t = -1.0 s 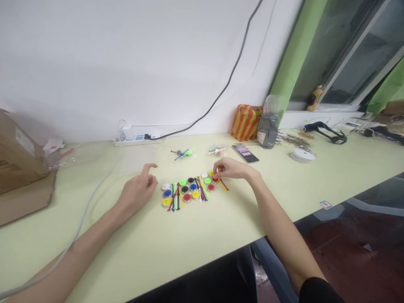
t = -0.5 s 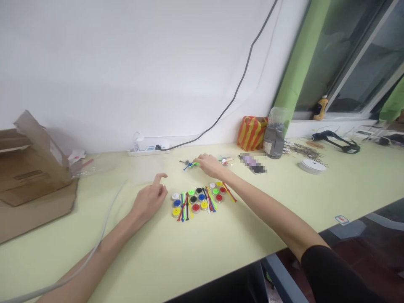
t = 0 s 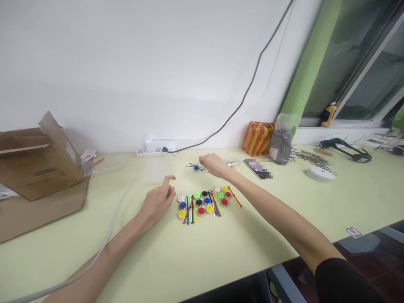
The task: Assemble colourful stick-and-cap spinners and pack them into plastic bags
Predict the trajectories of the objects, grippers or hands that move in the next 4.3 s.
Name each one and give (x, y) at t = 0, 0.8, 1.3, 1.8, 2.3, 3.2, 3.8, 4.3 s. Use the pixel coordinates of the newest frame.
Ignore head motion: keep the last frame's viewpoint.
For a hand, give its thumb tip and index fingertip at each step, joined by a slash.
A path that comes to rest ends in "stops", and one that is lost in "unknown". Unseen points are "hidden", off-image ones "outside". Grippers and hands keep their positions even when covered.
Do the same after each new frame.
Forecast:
green round cap: (197, 177) (184, 199) (176, 188) (177, 189) (177, 190) (184, 192) (204, 185) (233, 199)
green plastic stick: (204, 170) (209, 175) (241, 179) (239, 189) (238, 193) (236, 196) stops
left hand: (172, 188)/(176, 181) (187, 201)/(188, 204) (180, 192)/(179, 191) (180, 193)/(180, 193) (181, 192)/(180, 192) (187, 195)/(183, 189) (188, 195)/(186, 188) (171, 191)/(165, 200)
right hand: (205, 163)/(203, 165) (207, 181)/(209, 181) (240, 181)/(241, 184) (244, 192)/(244, 194) (242, 193)/(241, 194) (223, 180)/(223, 184) (208, 185)/(208, 187) (234, 200)/(235, 202)

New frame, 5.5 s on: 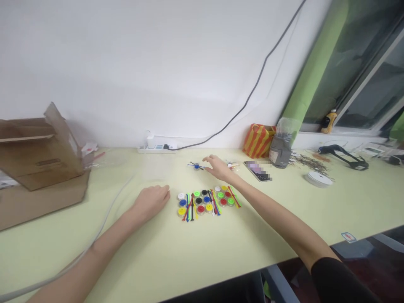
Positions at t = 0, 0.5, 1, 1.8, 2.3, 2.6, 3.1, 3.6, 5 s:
blue round cap: (196, 166) (192, 173) (185, 184) (174, 185) (167, 183) stops
blue plastic stick: (195, 166) (191, 170) (186, 177) (239, 175) (241, 184) (241, 183) (242, 186) (239, 180) (236, 195)
left hand: (168, 192)/(164, 199) (168, 194)/(166, 199) (188, 190)/(187, 177) (177, 184)/(174, 189) (171, 184)/(167, 187) (173, 184)/(168, 188) stops
right hand: (206, 168)/(203, 162) (195, 171)/(192, 171) (186, 185)/(187, 182) (233, 173)/(237, 175) (241, 183)/(243, 185) (243, 184)/(243, 184) (242, 184)/(244, 185) (243, 185)/(243, 185) (236, 195)/(234, 195)

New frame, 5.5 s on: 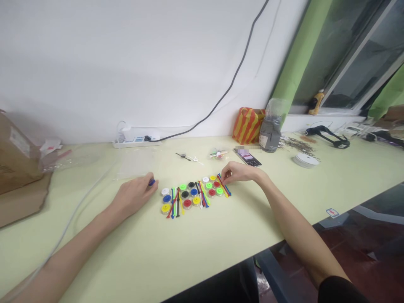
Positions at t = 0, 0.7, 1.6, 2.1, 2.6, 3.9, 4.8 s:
blue round cap: (151, 182) (164, 184) (208, 170) (228, 172) (226, 174) stops
white round cap: (194, 157) (194, 157) (194, 157) (194, 157) (194, 157) (174, 182) (179, 191)
white plastic stick: (197, 161) (197, 161) (197, 161) (197, 161) (197, 161) (172, 178) (181, 187)
left hand: (156, 182)/(152, 187) (169, 185)/(164, 182) (167, 187)/(166, 168) (154, 181)/(155, 168) (155, 182)/(157, 171) (176, 187)/(179, 182) (181, 198)/(180, 201)
right hand: (224, 185)/(223, 185) (199, 174)/(196, 176) (209, 170)/(209, 173) (232, 173)/(229, 174) (227, 175)/(226, 175) (172, 181)/(174, 181) (177, 196)/(184, 195)

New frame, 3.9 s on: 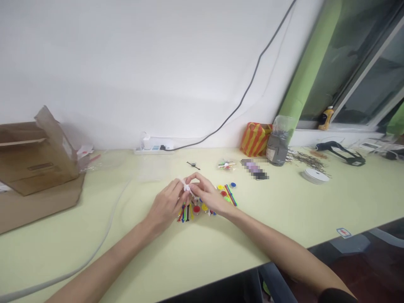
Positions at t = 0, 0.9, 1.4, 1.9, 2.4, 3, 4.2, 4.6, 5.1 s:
white round cap: (187, 188) (191, 196) (177, 190) (176, 188) (178, 190) stops
white plastic stick: (186, 183) (194, 192) (241, 171) (243, 177) (240, 181) (241, 182) (240, 180) (232, 194) (232, 194)
left hand: (188, 192)/(191, 188) (192, 202)/(191, 205) (179, 192)/(176, 196) (178, 189)/(175, 194) (180, 191)/(177, 196) stops
right hand: (187, 186)/(187, 187) (191, 199)/(196, 199) (236, 170)/(241, 174) (241, 180)/(239, 181) (242, 179)/(236, 179) (240, 180)/(239, 182) (236, 177)/(237, 179) (228, 191)/(228, 193) (228, 193)/(228, 195)

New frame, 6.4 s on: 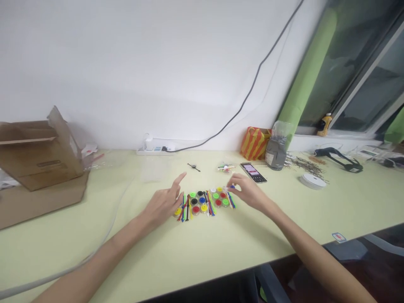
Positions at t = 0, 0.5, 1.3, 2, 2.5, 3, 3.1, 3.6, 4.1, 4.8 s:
white round cap: (230, 189) (240, 193) (236, 192) stops
black round cap: (193, 167) (193, 167) (193, 167) (193, 167) (193, 167) (185, 171) (187, 181) (185, 193) stops
black plastic stick: (193, 167) (193, 167) (193, 167) (193, 167) (193, 167) (184, 170) (187, 181) (186, 193) (192, 191) (192, 193)
left hand: (183, 193)/(184, 174) (171, 190)/(176, 186) (172, 191)/(175, 189) (172, 192)/(175, 190) (172, 192)/(175, 188) (179, 186)/(180, 175) (184, 189)/(186, 174) (187, 194)/(191, 192) (189, 198)/(193, 195) (190, 199)/(193, 196)
right hand: (228, 188)/(228, 191) (241, 193)/(244, 195) (236, 191)/(238, 193) (238, 188)/(237, 192) (199, 171)/(196, 164) (186, 172)/(181, 171) (188, 181)/(184, 180) (184, 197)/(188, 190) (188, 194)/(188, 190) (190, 194)/(193, 195)

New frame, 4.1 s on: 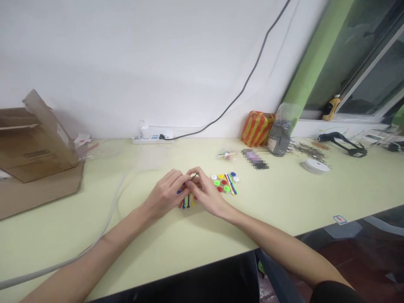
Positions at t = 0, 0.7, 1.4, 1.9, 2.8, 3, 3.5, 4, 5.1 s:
black round cap: (187, 181) (185, 183) (169, 173) (170, 175) (170, 175) (170, 176) (170, 175) (170, 175) (238, 177)
black plastic stick: (191, 178) (191, 180) (235, 153) (237, 166) (237, 166) (235, 179) (233, 183) stops
left hand: (188, 186)/(192, 183) (190, 187)/(192, 183) (173, 173)/(172, 175) (174, 178)/(172, 178) (173, 178)/(171, 179) (173, 178)/(171, 179) (174, 178)/(171, 179) (174, 178)/(172, 179) (182, 177)/(183, 182)
right hand: (187, 181)/(187, 178) (189, 182)/(192, 182) (231, 155)/(237, 159) (239, 164)/(239, 165) (236, 166)/(236, 168) (232, 178)/(233, 179) (232, 182)/(232, 183) (230, 182)/(230, 182) (242, 178)/(241, 181)

